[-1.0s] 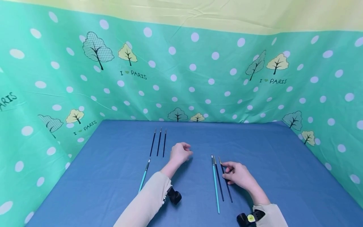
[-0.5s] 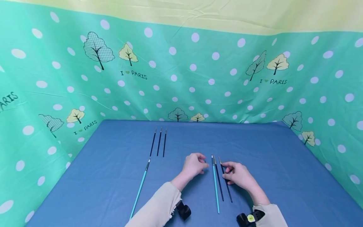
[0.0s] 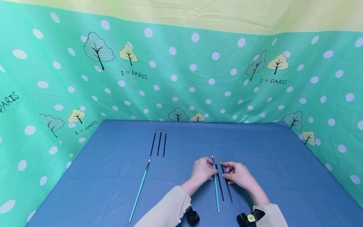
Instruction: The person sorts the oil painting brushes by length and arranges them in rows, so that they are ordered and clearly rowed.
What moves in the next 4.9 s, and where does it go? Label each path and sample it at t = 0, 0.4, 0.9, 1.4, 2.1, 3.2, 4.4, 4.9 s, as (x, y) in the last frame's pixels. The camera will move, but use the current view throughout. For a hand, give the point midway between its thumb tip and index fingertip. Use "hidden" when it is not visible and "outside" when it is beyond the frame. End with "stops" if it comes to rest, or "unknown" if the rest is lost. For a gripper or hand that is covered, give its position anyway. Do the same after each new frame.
long teal paintbrush: (216, 184) (216, 184) (215, 184) (212, 183) (201, 184) (170, 187) (148, 191) (149, 191)
left hand: (214, 168) (214, 168) (213, 169) (211, 169) (200, 169) (171, 170) (149, 175) (150, 175)

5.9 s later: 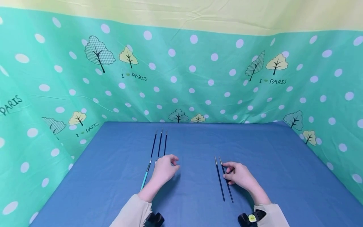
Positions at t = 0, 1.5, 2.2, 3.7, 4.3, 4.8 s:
short black paintbrush: (220, 179) (220, 180) (218, 178) (206, 167) (187, 152) (176, 145)
left hand: (176, 164) (219, 172) (217, 173) (205, 163) (186, 147) (173, 141)

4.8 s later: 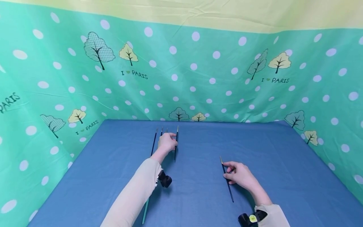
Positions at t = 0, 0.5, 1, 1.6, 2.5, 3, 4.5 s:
short black paintbrush: (227, 180) (227, 180) (227, 180) (227, 180) (222, 173) (214, 165) (181, 145)
right hand: (221, 171) (222, 171) (221, 171) (222, 174) (218, 167) (210, 159) (179, 140)

